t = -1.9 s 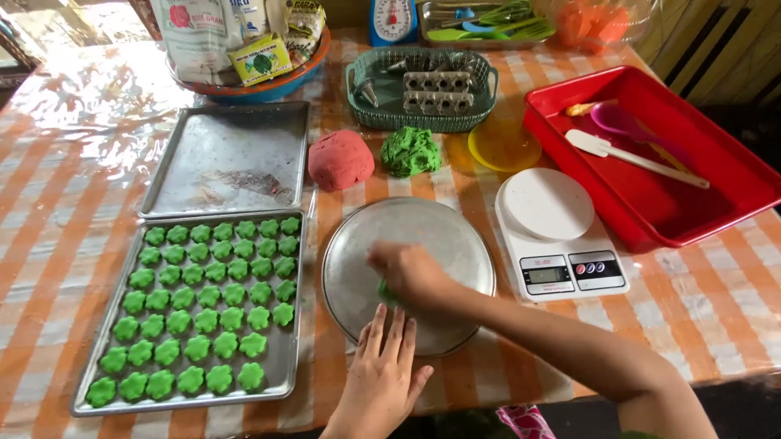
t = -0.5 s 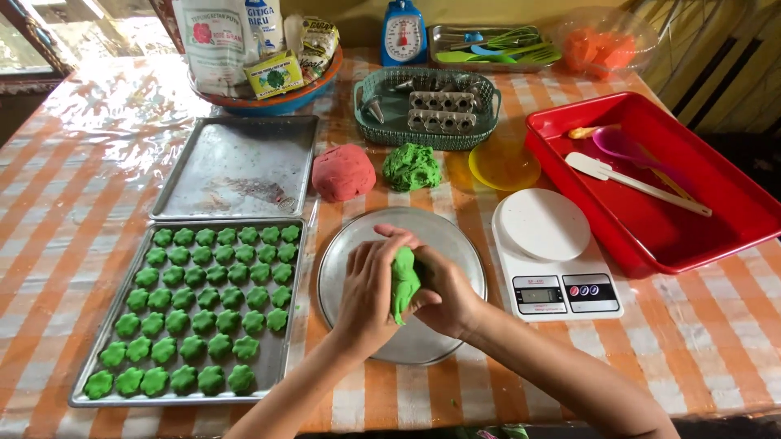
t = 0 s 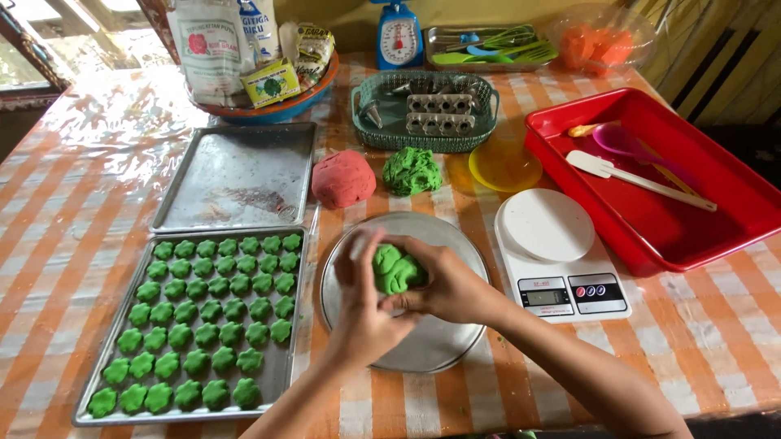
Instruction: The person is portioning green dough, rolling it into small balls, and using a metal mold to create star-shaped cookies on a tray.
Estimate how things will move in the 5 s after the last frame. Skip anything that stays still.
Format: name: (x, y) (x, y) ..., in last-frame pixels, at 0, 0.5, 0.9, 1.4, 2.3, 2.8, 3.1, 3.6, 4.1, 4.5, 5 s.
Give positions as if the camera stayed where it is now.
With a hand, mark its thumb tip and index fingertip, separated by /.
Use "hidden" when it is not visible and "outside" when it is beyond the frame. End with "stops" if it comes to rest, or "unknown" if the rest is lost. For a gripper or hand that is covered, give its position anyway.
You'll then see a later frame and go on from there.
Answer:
smooth green dough piece: (395, 270) (382, 299) (408, 318) (403, 290) (396, 261) (389, 279) (400, 307) (384, 294) (391, 291) (411, 301) (404, 297)
left hand: (421, 304)/(379, 234) (365, 273)/(395, 258) (403, 338)/(413, 286) (406, 357)/(381, 291) (405, 355)/(379, 297) (394, 285)/(395, 237) (386, 279)/(408, 287) (409, 299)/(397, 282) (385, 277)/(400, 293) (418, 312)/(433, 289) (406, 309)/(417, 281)
right hand: (385, 313)/(377, 240) (403, 333)/(360, 251) (415, 274)/(380, 238) (388, 250)/(398, 251) (384, 234)/(372, 226) (405, 285)/(393, 238) (404, 298)/(393, 221) (384, 307)/(378, 260) (397, 306)/(383, 258) (425, 272)/(393, 266) (397, 308)/(387, 278)

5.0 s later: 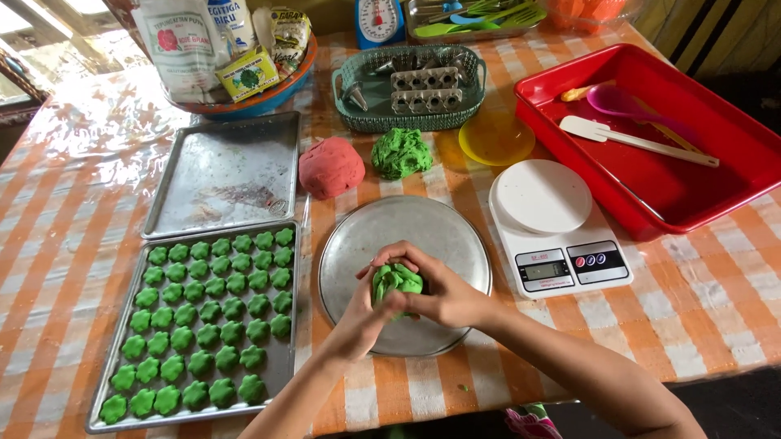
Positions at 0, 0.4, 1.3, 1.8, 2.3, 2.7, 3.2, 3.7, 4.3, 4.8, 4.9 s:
smooth green dough piece: (397, 284) (379, 298) (399, 301) (417, 286) (405, 303) (402, 305) (401, 299) (397, 295) (415, 302) (393, 304) (387, 318)
left hand: (399, 297)/(411, 266) (366, 270)/(390, 277) (362, 283)/(391, 244) (443, 312)/(402, 241) (408, 300)/(413, 293) (360, 267)/(397, 245) (427, 306)/(420, 289) (400, 280)/(401, 256) (446, 333)/(427, 273) (398, 282)/(412, 281) (374, 293)/(390, 314)
right hand: (389, 296)/(377, 267) (409, 361)/(372, 238) (373, 318)/(368, 289) (420, 249)/(389, 213) (387, 341)/(365, 267) (394, 283)/(386, 301) (406, 279)/(398, 213) (402, 259)/(361, 270) (405, 271)/(391, 260) (402, 296)/(398, 229) (401, 304)/(391, 238)

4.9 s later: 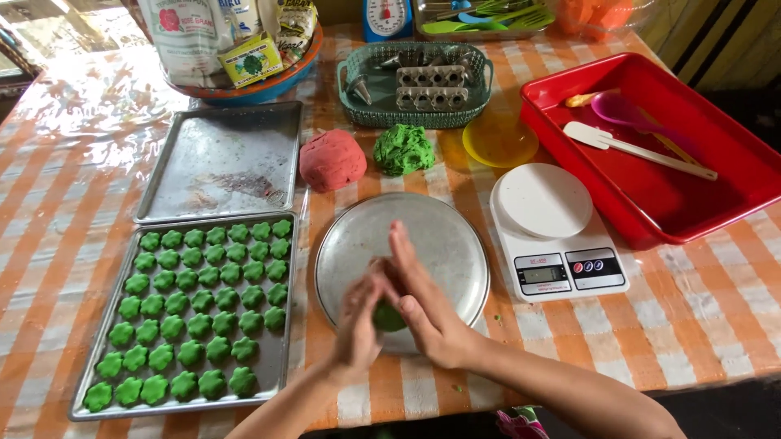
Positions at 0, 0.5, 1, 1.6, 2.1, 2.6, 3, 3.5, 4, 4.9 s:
smooth green dough piece: (389, 315) (385, 330) (408, 302) (396, 278) (381, 279) (396, 263) hidden hidden hidden hidden
left hand: (376, 289)/(391, 310) (340, 264)/(349, 227) (428, 307)/(447, 267) (395, 262)/(396, 253) (368, 244)/(397, 236) (390, 270)/(371, 216) (395, 304)/(385, 270) (402, 333)/(381, 280) stops
right hand: (405, 301)/(397, 233) (379, 306)/(359, 311) (416, 263)/(419, 217) (551, 419)/(510, 364) (354, 313)/(338, 248) (392, 248)/(380, 232) (368, 270)/(357, 237) (389, 285)/(384, 276) (404, 269)/(389, 235) (358, 263)/(356, 226)

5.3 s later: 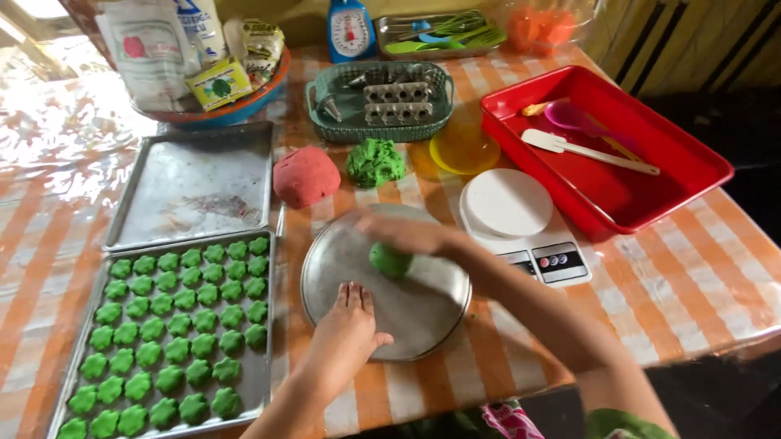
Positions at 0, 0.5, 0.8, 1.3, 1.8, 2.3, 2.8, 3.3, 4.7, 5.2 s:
smooth green dough piece: (390, 259) (392, 256) (393, 254) (389, 229) (373, 233) (373, 237) (366, 241) stops
metal rolling pin: hidden hidden (563, 158) (559, 140) (562, 135) (483, 118) (383, 215) (382, 237) (380, 238) (374, 218)
round metal plate: (386, 282) (386, 282) (386, 282) (380, 258) (369, 257) stops
left hand: (389, 345)/(363, 289) (391, 332)/(363, 288) (398, 304)/(391, 258) (376, 253)/(400, 229) (370, 218)/(380, 217) (390, 258)/(363, 207) (360, 231)/(338, 190) (348, 253)/(343, 226) (374, 251)/(341, 231) (348, 196)/(340, 206)
right hand: (362, 229)/(337, 229) (567, 185)/(552, 172) (576, 175)/(580, 177) (573, 169)/(588, 160) (578, 164)/(591, 155) (486, 174)/(508, 151) (409, 227)/(398, 203) (414, 258)/(402, 227) (378, 237)/(384, 215) (376, 194)/(384, 200)

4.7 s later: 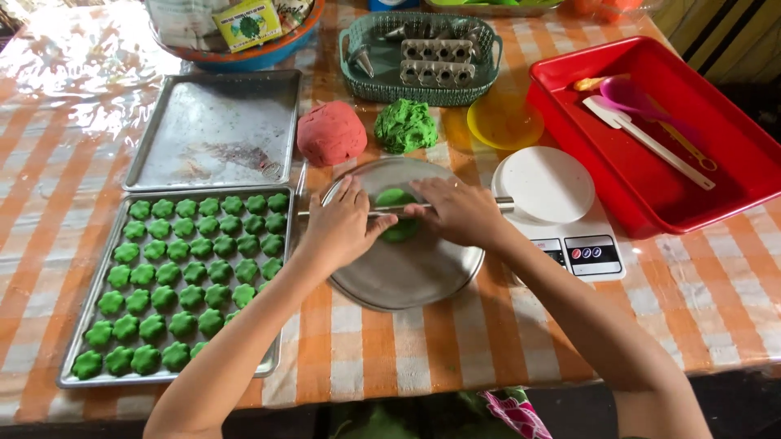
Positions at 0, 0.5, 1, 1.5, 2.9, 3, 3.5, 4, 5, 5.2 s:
metal rolling pin: (406, 209) (401, 186) (402, 189) (406, 213) (402, 198) (400, 192) (402, 180) (404, 206) (409, 271) (412, 269)
left hand: (399, 221)/(365, 197) (376, 160)/(365, 170) (371, 168)/(366, 170) (391, 303)/(367, 208) (389, 174)/(373, 138) (384, 170)/(372, 137) (363, 134)/(356, 101) (376, 214)/(360, 178) (399, 187)/(403, 158) (398, 183)/(398, 170)
right hand: (405, 207)/(412, 184) (406, 161)/(413, 168) (412, 168)/(427, 170) (418, 264)/(427, 198) (398, 160)/(416, 122) (394, 161)/(416, 125) (411, 114)/(425, 77) (414, 178)/(423, 151) (447, 268)/(448, 257) (444, 273)/(451, 260)

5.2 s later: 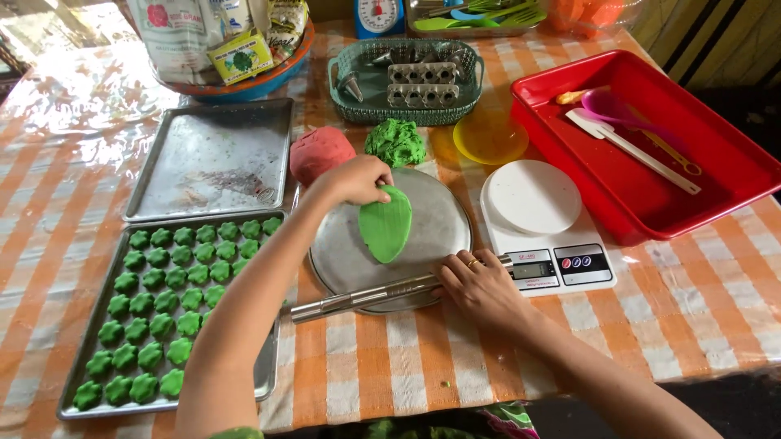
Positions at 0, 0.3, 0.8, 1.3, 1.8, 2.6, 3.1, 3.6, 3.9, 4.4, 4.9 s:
smooth green dough piece: (386, 223) (390, 158) (377, 232) stops
metal rolling pin: (403, 287) (402, 291) (406, 255) (387, 182) (386, 211) (391, 236) (390, 244) (393, 258) (393, 266) (394, 272) (389, 237)
left hand: (388, 202)/(387, 190) (380, 147)/(380, 127) (349, 212)/(352, 195) (365, 188)/(358, 178) (376, 289)/(357, 202) (360, 312)/(363, 242) (360, 349)/(357, 245) (360, 345)/(360, 263) (359, 341)/(361, 276) (386, 356)/(366, 275) (391, 244)/(363, 206)
right hand: (434, 289)/(440, 276) (431, 293)/(438, 275) (449, 262)/(452, 251) (407, 197)/(410, 177) (415, 282)/(416, 200) (430, 300)/(427, 232) (441, 332)/(430, 235) (438, 329)/(436, 248) (447, 324)/(442, 265) (441, 326)/(442, 263) (418, 229)/(425, 202)

